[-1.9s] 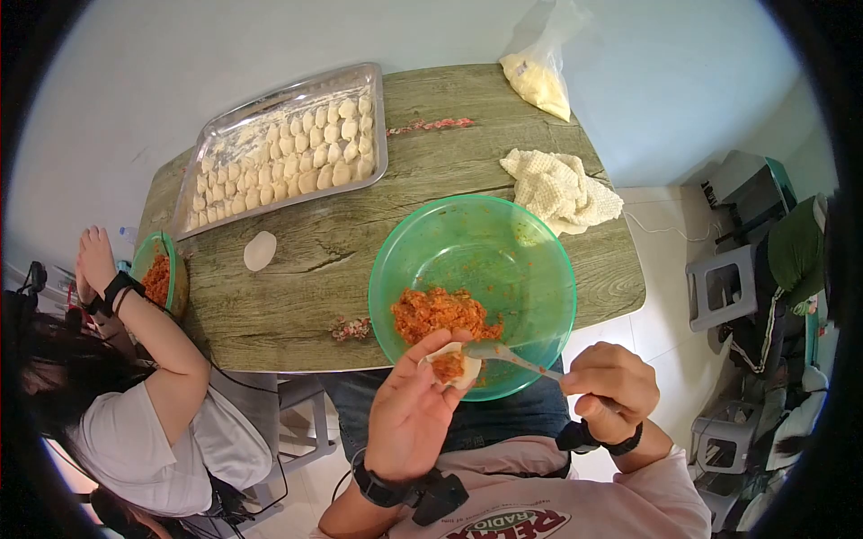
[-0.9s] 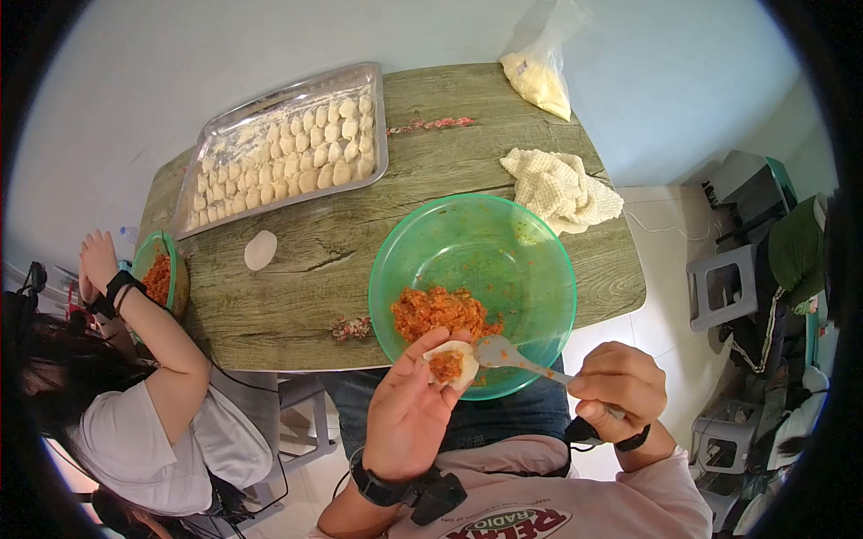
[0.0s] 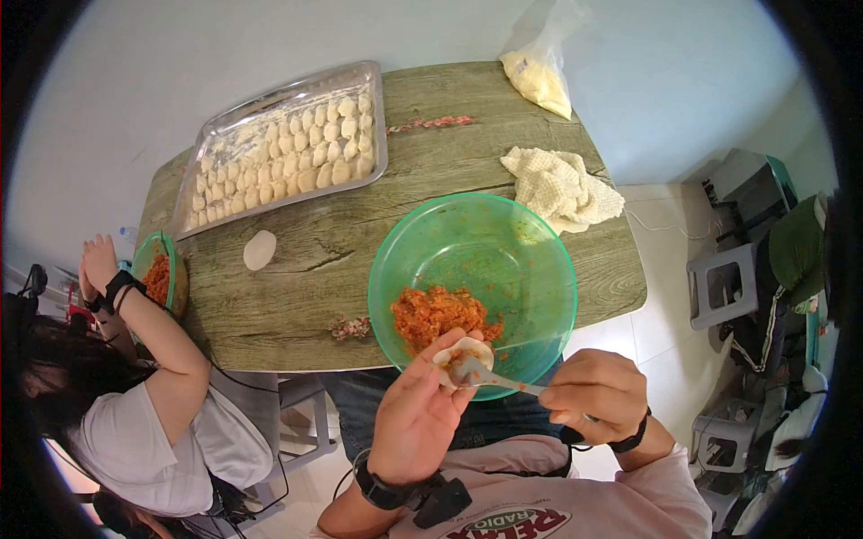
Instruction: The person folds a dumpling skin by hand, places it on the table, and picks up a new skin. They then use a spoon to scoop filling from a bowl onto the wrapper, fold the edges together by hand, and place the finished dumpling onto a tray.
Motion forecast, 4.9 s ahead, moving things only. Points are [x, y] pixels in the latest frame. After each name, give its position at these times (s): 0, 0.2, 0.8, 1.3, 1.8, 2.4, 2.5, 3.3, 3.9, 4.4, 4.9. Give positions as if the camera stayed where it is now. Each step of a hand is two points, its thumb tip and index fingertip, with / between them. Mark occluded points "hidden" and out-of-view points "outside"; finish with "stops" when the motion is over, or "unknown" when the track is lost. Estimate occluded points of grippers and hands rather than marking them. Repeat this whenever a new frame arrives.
metal spoon: [518, 385] [525, 392] [525, 385] [522, 384] [516, 382] [523, 389] [524, 383] [547, 359] [533, 370] [541, 348] [530, 356]
right hand: [546, 421]/[548, 399] [557, 427]/[560, 404] [552, 420]/[558, 397] [545, 420]/[551, 397] [542, 418]/[547, 395] [551, 421]/[555, 397] [551, 419]/[555, 395] [579, 389]/[583, 370] [564, 390]/[566, 382] [570, 375]/[573, 366] [564, 381]/[564, 374]

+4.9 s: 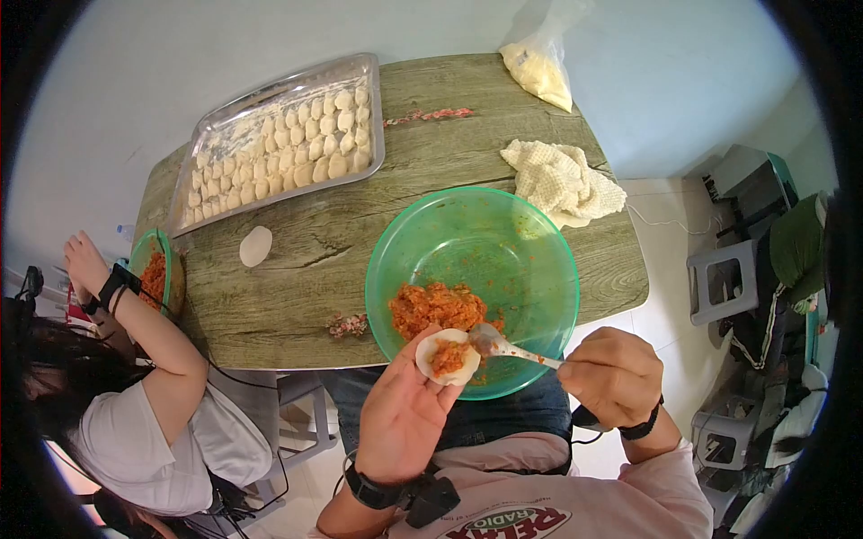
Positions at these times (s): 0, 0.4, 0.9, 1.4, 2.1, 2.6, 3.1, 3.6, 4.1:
metal spoon: [531, 356] [539, 347] [536, 351] [495, 375] [497, 384] [496, 382] [502, 394] [499, 382] [498, 384]
right hand: [566, 382]/[566, 375] [567, 373]/[572, 363] [564, 377]/[567, 369] [502, 409]/[506, 380] [506, 369]/[497, 334] [507, 371]/[489, 339] [508, 390]/[477, 371] [517, 388]/[494, 347] [523, 365]/[497, 350]

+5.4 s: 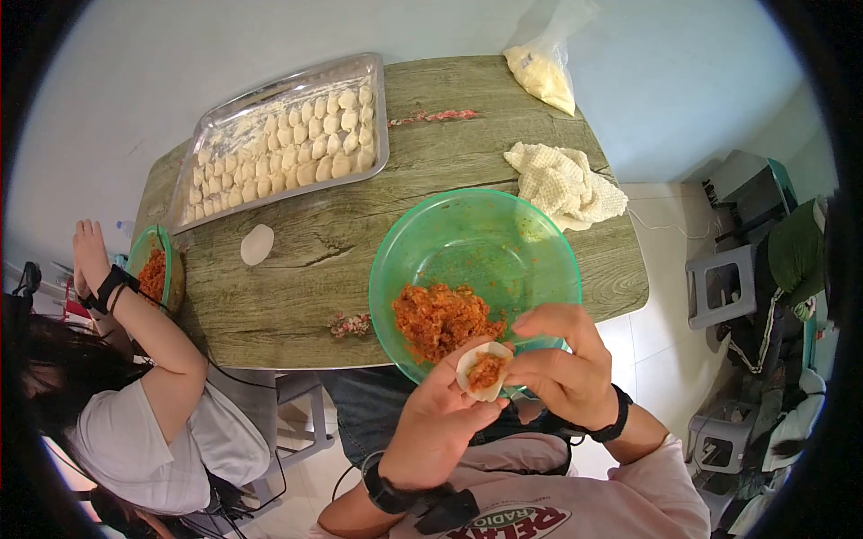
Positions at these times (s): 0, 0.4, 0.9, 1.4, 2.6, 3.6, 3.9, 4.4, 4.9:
round dumpling wrapper with filling: [484, 371] [479, 370] [464, 363] [484, 370] [453, 351] [469, 351] stops
metal spoon: [518, 399] [511, 390] [511, 390] [511, 390] [545, 337] [543, 374] [548, 374] [532, 386] [526, 378]
left hand: [495, 400]/[489, 340] [488, 398]/[479, 338] [443, 376]/[455, 333] [450, 382]/[476, 341] [405, 362]/[447, 323] [411, 364]/[458, 324] [407, 362]/[455, 323] [422, 370]/[455, 321] [417, 364]/[458, 323]
right hand: [509, 379]/[515, 363] [530, 364]/[524, 341] [540, 360]/[526, 343] [520, 386]/[505, 386] [579, 368]/[568, 352] [578, 417]/[567, 385] [573, 421]/[568, 390] [568, 413]/[562, 401] [569, 399]/[558, 389]

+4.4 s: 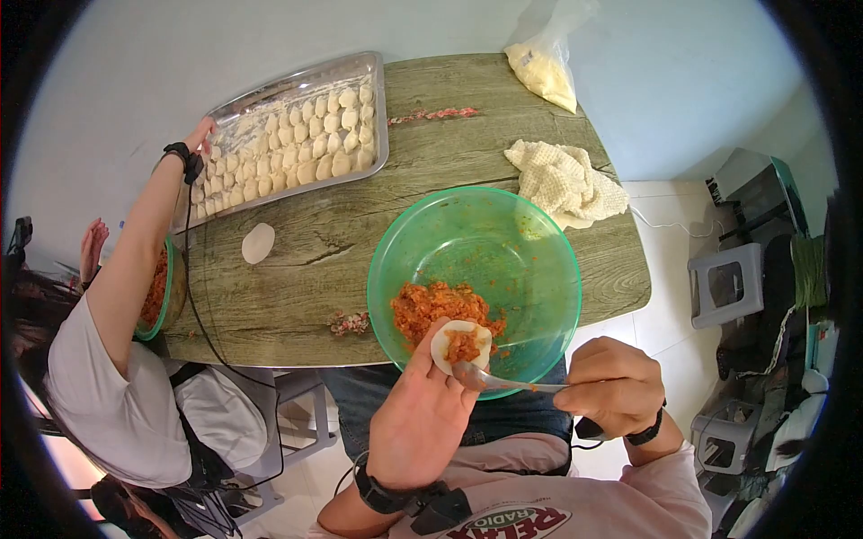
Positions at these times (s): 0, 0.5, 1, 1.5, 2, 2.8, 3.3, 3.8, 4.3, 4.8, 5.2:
round dumpling wrapper with filling: [461, 348] [463, 349] [456, 341] [452, 345] [445, 341] [434, 342] [430, 341] [434, 341] [442, 339] [434, 342] [443, 350]
metal spoon: [526, 385] [521, 378] [522, 364] [524, 365] [529, 351] [531, 353] [527, 340] [515, 356] [517, 339] [498, 354] [474, 383]
left hand: [416, 368]/[451, 319] [411, 362]/[455, 321] [393, 352]/[448, 321] [400, 361]/[440, 321] [383, 358]/[432, 323] [365, 353]/[417, 321] [356, 350]/[412, 321] [354, 345]/[412, 317] [385, 349]/[423, 313] [368, 349]/[414, 317] [377, 352]/[424, 321]
right hand: [564, 414]/[558, 402] [566, 399]/[554, 389] [564, 392]/[558, 382] [565, 391]/[560, 378] [563, 384]/[561, 369] [566, 378]/[569, 365] [552, 363]/[553, 347] [522, 391]/[529, 368] [536, 383]/[537, 352] [508, 388]/[506, 359] [497, 423]/[478, 403]

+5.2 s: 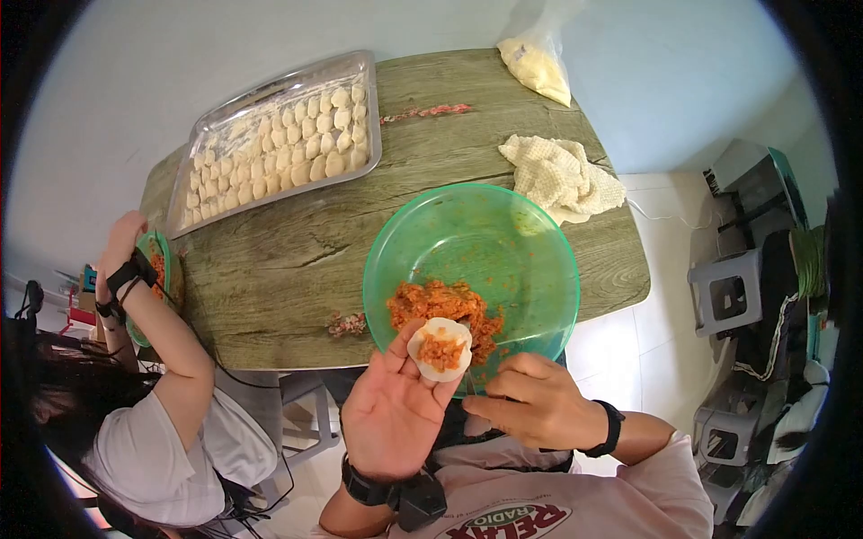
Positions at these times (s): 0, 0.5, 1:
metal spoon: [473, 383] [471, 379] [485, 356]
right hand: [497, 422]/[478, 403] [494, 421]/[476, 405] [501, 389]/[499, 373]

